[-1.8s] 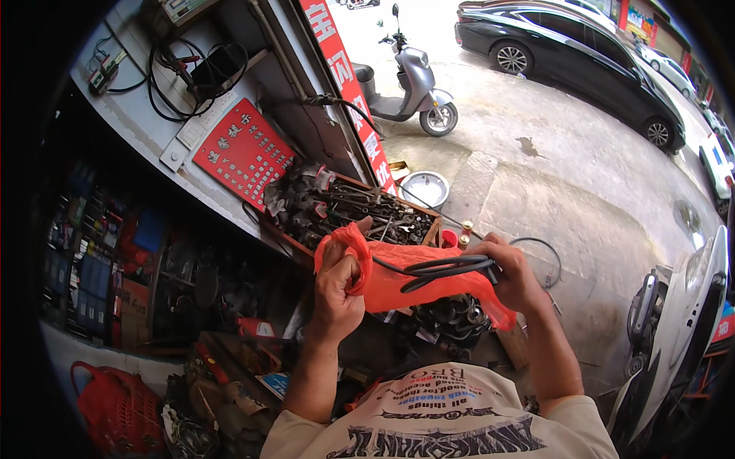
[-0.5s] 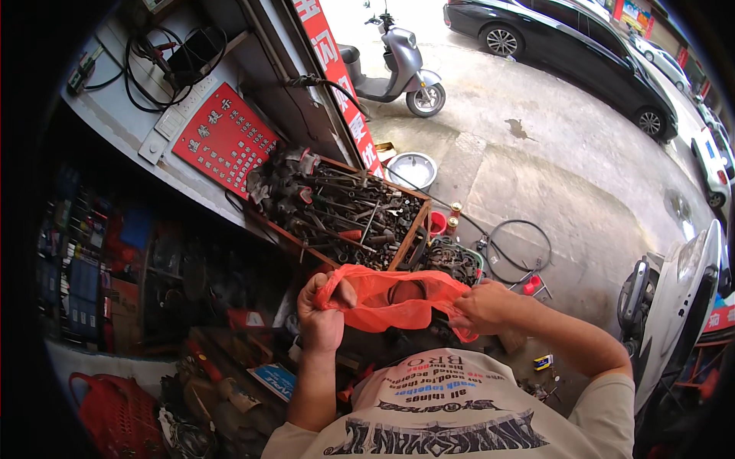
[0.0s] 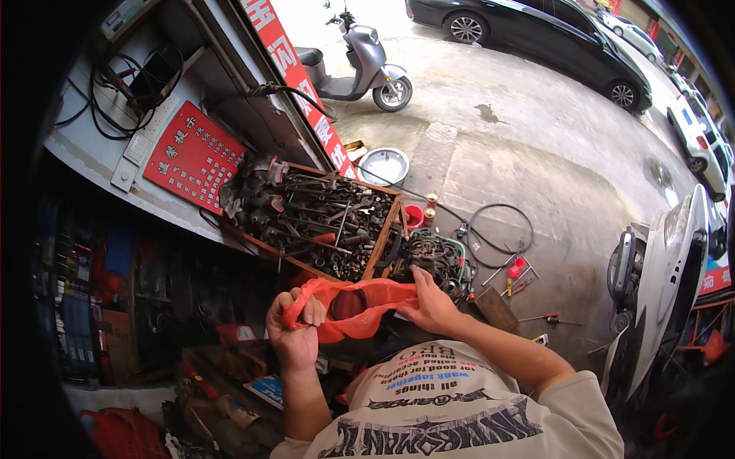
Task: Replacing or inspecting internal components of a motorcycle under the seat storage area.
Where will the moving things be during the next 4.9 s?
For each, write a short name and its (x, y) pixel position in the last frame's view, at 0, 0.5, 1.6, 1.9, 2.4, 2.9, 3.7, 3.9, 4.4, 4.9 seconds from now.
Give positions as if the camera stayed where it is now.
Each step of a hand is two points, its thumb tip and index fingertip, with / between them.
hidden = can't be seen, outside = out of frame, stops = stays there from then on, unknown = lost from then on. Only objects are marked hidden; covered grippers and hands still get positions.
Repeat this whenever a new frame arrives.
red plastic bag: (350, 310) (398, 291) (488, 290) (469, 285) (476, 313) (485, 305) (456, 322) (463, 324) (509, 289) (466, 279)
coiled black rubber hose: (347, 305) (427, 284) hidden hidden hidden hidden hidden hidden hidden hidden
left hand: (312, 313)/(294, 319) (300, 286)/(292, 279) (456, 285)/(460, 265) (440, 255)/(455, 253) (469, 309)/(473, 300) (460, 307)/(465, 293) (448, 304)/(457, 297) (461, 305)/(461, 295) (463, 300)/(458, 302) (463, 292)/(453, 293)
right hand: (405, 312)/(414, 277) (472, 287)/(472, 290) (513, 276)/(513, 263) (514, 292)/(510, 282) (497, 280)/(497, 267) (464, 309)/(463, 285) (461, 308)/(458, 311) (471, 302)/(458, 314) (484, 302)/(483, 307) (480, 292)/(476, 290)

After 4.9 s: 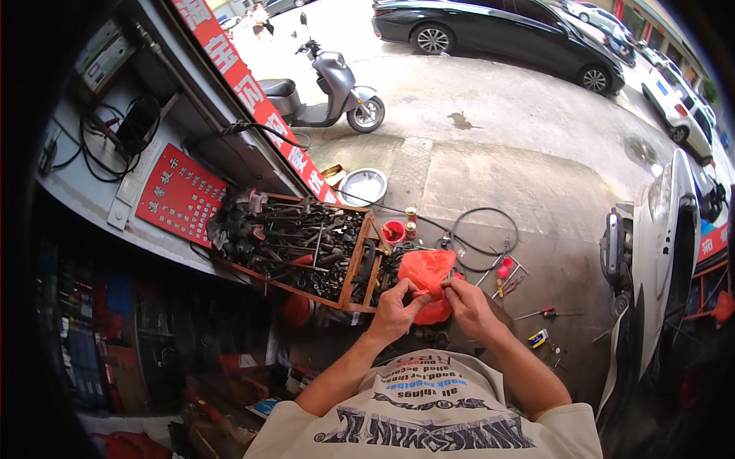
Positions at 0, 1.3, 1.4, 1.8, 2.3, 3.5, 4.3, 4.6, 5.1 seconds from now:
red plastic bag: (428, 282) (351, 364) (348, 362) (315, 350) (277, 380) (170, 345) (130, 331) (86, 265) hidden
left hand: (426, 295)/(418, 297) (352, 367)/(334, 345) (345, 363)/(335, 349) (305, 348)/(304, 342) (267, 385)/(269, 381) (170, 350)/(171, 350) (137, 352)/(139, 351) (135, 346)/(139, 344) (145, 336)/(147, 336)
right hand: (445, 293)/(441, 292) (369, 361)/(357, 341) (364, 355)/(356, 337) (322, 342)/(312, 324) (285, 356)/(276, 347) (162, 341)/(171, 351) (123, 322)/(122, 325) (86, 256)/(81, 254) unknown

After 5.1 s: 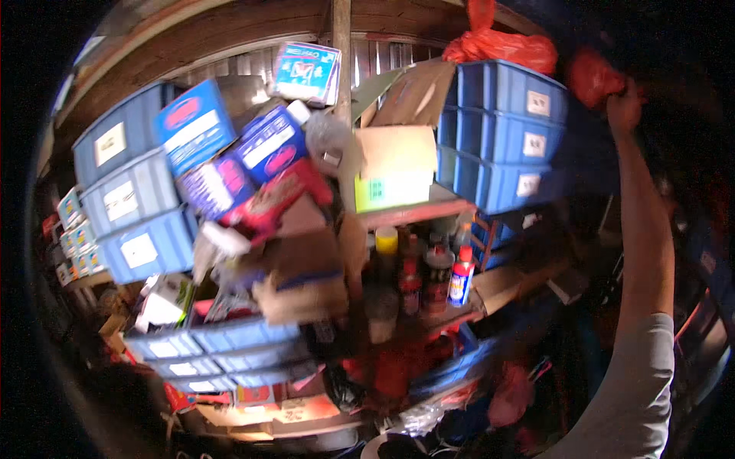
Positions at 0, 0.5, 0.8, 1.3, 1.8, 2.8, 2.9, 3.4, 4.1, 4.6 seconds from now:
left hand: (381, 434)/(380, 429) outside outside outside outside unknown
right hand: (611, 85)/(625, 75) (393, 162)/(390, 151) (235, 407)/(226, 401) outside outside unknown

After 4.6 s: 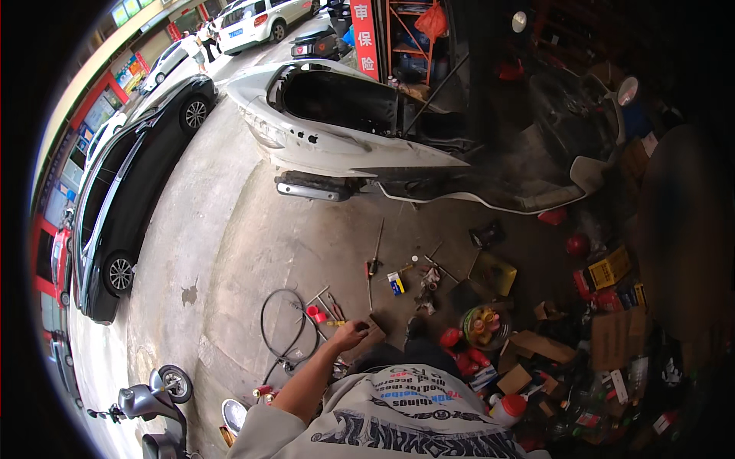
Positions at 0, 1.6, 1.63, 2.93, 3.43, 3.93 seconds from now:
left hand: (366, 334)/(367, 329) (303, 217)/(306, 219) (303, 216)/(306, 218) (317, 207)/(318, 211) stops
right hand: (477, 373)/(474, 368) (423, 242)/(422, 243) (424, 235)/(423, 237) (431, 211)/(431, 213) (430, 224)/(430, 226) (431, 227)/(429, 228)

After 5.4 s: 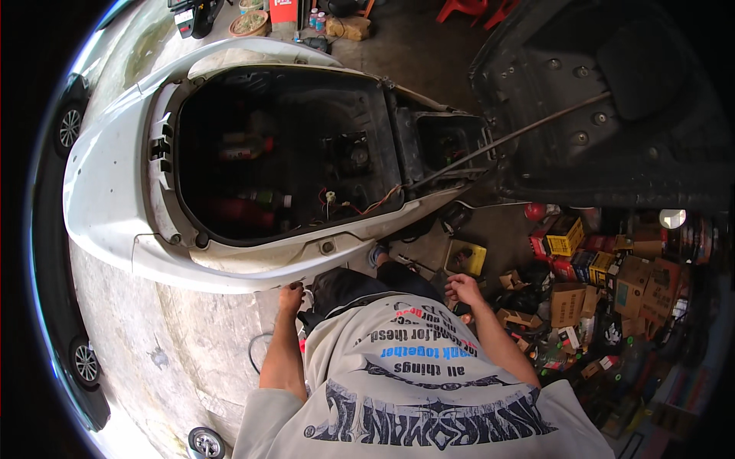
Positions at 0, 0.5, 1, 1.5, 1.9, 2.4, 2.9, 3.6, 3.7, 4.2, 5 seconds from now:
left hand: (302, 287)/(303, 284) (302, 282)/(301, 279) (298, 281)/(299, 278) (298, 281)/(299, 279) (298, 281)/(297, 278) (298, 278)/(298, 276) (299, 278)/(300, 277) (302, 280)/(302, 279) (302, 280)/(302, 279) (297, 281)/(298, 281) (272, 281)/(272, 278)
right hand: (452, 282)/(448, 279) (450, 283)/(446, 279) (446, 281)/(442, 278) (445, 280)/(441, 277) (444, 282)/(440, 278) (443, 285)/(439, 281) (444, 289)/(440, 284) (446, 285)/(441, 282) (446, 284)/(442, 281) (441, 285)/(437, 281) (421, 328)/(417, 327)

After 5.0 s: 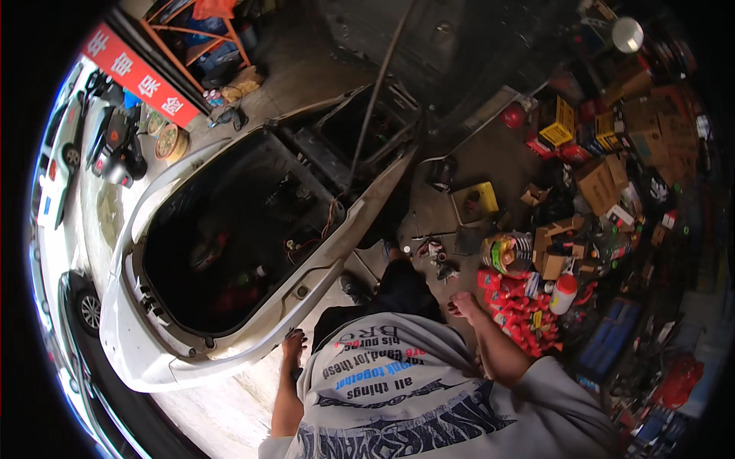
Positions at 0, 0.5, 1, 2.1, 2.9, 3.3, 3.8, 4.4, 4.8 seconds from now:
dirty grey work glove: (434, 248) (434, 248) (434, 248) (434, 248) (434, 248) (431, 246) (430, 255) (459, 265) (460, 265)
dirty grey work glove: (446, 270) (446, 270) (446, 270) (446, 270) (446, 270) (446, 270) (459, 281) (491, 286) (501, 278)
left hand: (302, 333)/(302, 329) (281, 345)/(281, 340) (298, 346)/(298, 342) (365, 331)/(364, 327) (408, 285)/(409, 283) (429, 264)/(432, 253) (426, 264)/(426, 257) (443, 284)/(441, 276) (454, 283)/(455, 271)
right hand: (452, 299)/(448, 300) (415, 328)/(415, 328) (440, 318)/(439, 316) (504, 307)/(503, 309) (474, 313)/(472, 314) (455, 279)/(453, 275) (463, 283)/(461, 282) (503, 284)/(502, 280) (511, 273)/(506, 269)

